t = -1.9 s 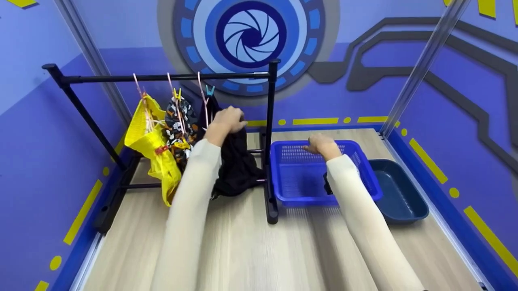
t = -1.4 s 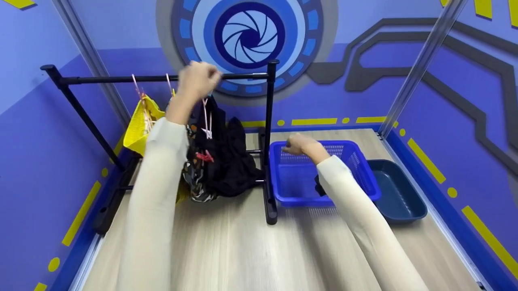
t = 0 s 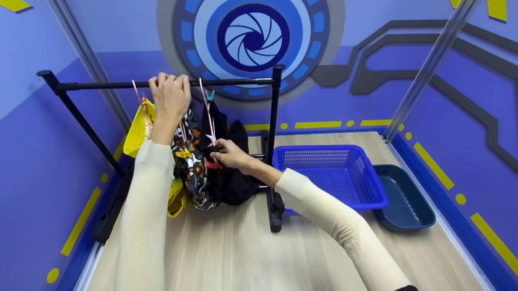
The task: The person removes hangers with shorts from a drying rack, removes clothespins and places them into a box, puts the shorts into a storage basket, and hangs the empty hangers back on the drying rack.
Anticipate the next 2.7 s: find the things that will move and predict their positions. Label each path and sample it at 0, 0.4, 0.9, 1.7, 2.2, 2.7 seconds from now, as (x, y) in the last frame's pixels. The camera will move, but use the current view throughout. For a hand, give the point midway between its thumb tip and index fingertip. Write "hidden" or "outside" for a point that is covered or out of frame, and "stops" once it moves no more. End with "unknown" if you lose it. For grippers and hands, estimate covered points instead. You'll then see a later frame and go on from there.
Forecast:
black shorts: (231, 158) (232, 160) (233, 153) (257, 155) (268, 158) (271, 145)
pink wire hanger: (210, 120) (214, 119) (220, 112) (246, 108) (251, 112) (273, 91)
red clothespin: (213, 165) (231, 158) hidden hidden hidden hidden
teal clothespin: (210, 96) (199, 100) (200, 95) (214, 94) (206, 109) (206, 84)
left hand: (189, 83) (190, 83) (190, 80) (193, 98) (209, 123) (205, 96)
right hand: (214, 155) (226, 150) (236, 138) (273, 133) (292, 128) (314, 114)

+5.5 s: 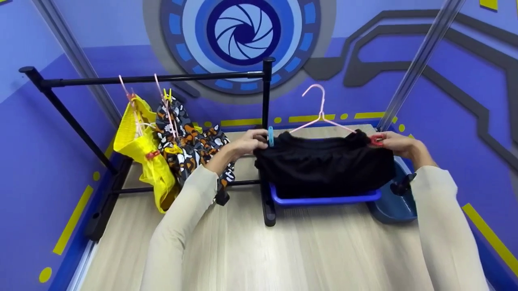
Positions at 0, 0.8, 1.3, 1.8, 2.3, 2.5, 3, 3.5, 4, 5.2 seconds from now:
black shorts: (324, 164) (313, 167) (314, 165) (311, 168) (311, 171) (311, 171) (311, 171) stops
pink wire hanger: (322, 126) (301, 133) (304, 128) (298, 134) (302, 139) (302, 142) (303, 144) (302, 147) (303, 150) (301, 151)
red clothespin: (377, 141) (353, 133) (352, 127) (351, 124) (344, 137) (343, 140) (345, 140) (347, 129) (360, 131) (388, 175)
teal clothespin: (270, 137) (255, 148) (259, 143) (253, 156) (255, 156) (255, 157) (253, 159) (252, 160) stops
left hand: (272, 145) (258, 158) (263, 153) (261, 172) (260, 171) (259, 172) (266, 175) (267, 171) (261, 178) (259, 178)
right hand: (368, 148) (348, 141) (348, 133) (345, 130) (343, 138) (343, 139) (345, 136) (350, 124) (356, 123) (394, 181)

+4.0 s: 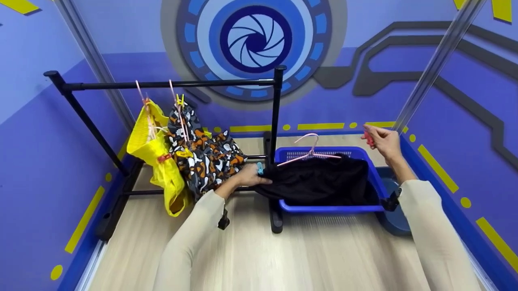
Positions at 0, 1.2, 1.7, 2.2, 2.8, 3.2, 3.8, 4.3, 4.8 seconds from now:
red clothespin: (370, 140) (398, 186) (398, 198) hidden hidden hidden hidden (407, 207) (407, 207)
teal clothespin: (260, 169) (259, 169) (259, 169) (259, 169) (261, 168) (264, 167) (271, 162) stops
left hand: (269, 184) (267, 184) (266, 184) (272, 181) (272, 181) (270, 179) (265, 172) (263, 178) (263, 180)
right hand: (366, 132) (404, 192) (403, 203) unknown

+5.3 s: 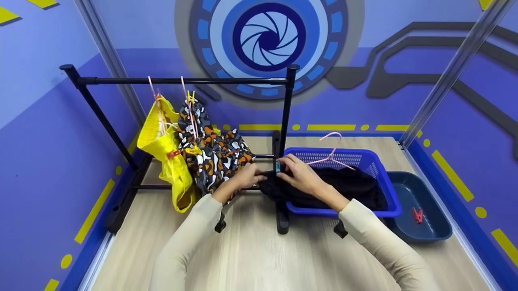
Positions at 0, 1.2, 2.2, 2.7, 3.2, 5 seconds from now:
teal clothespin: (278, 167) (280, 167) (292, 163) (319, 149) (370, 131) (413, 212)
right hand: (280, 170) (280, 169) (293, 157) (320, 145) (371, 132) (420, 202)

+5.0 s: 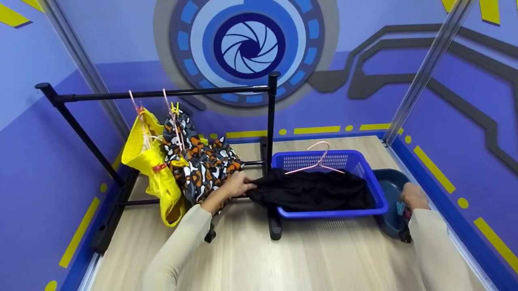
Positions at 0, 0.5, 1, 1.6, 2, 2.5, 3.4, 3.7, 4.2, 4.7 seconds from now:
pink wire hanger: (319, 167) (319, 167) (321, 170) (325, 175) (322, 170) (318, 167) (320, 164) (314, 163) (306, 162) (306, 162)
left hand: (261, 187) (261, 187) (260, 188) (274, 181) (275, 184) (270, 185) (270, 177) (272, 179) (265, 178) (265, 179)
right hand: (406, 198) (363, 170) (343, 181) (344, 185) (345, 181) (348, 174) (353, 181) (350, 178) (351, 173) (360, 173)

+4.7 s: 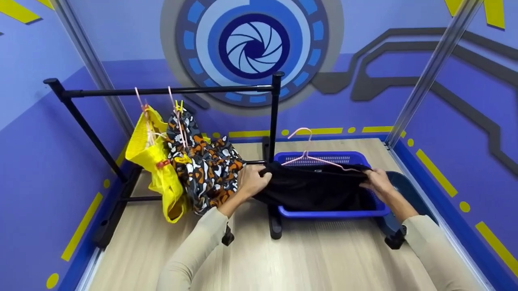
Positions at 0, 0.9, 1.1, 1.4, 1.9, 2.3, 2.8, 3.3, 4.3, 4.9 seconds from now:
pink wire hanger: (308, 162) (312, 161) (314, 158) (314, 155) (322, 156) (331, 165) (337, 161) (356, 161) (353, 163) (342, 160)
left hand: (267, 178) (269, 179) (272, 178) (275, 177) (287, 176) (293, 180) (282, 170) (275, 162) (289, 189) (215, 100)
right hand: (361, 175) (362, 175) (356, 172) (357, 169) (354, 155) (337, 162) (349, 158) (372, 161) (363, 167) (345, 159)

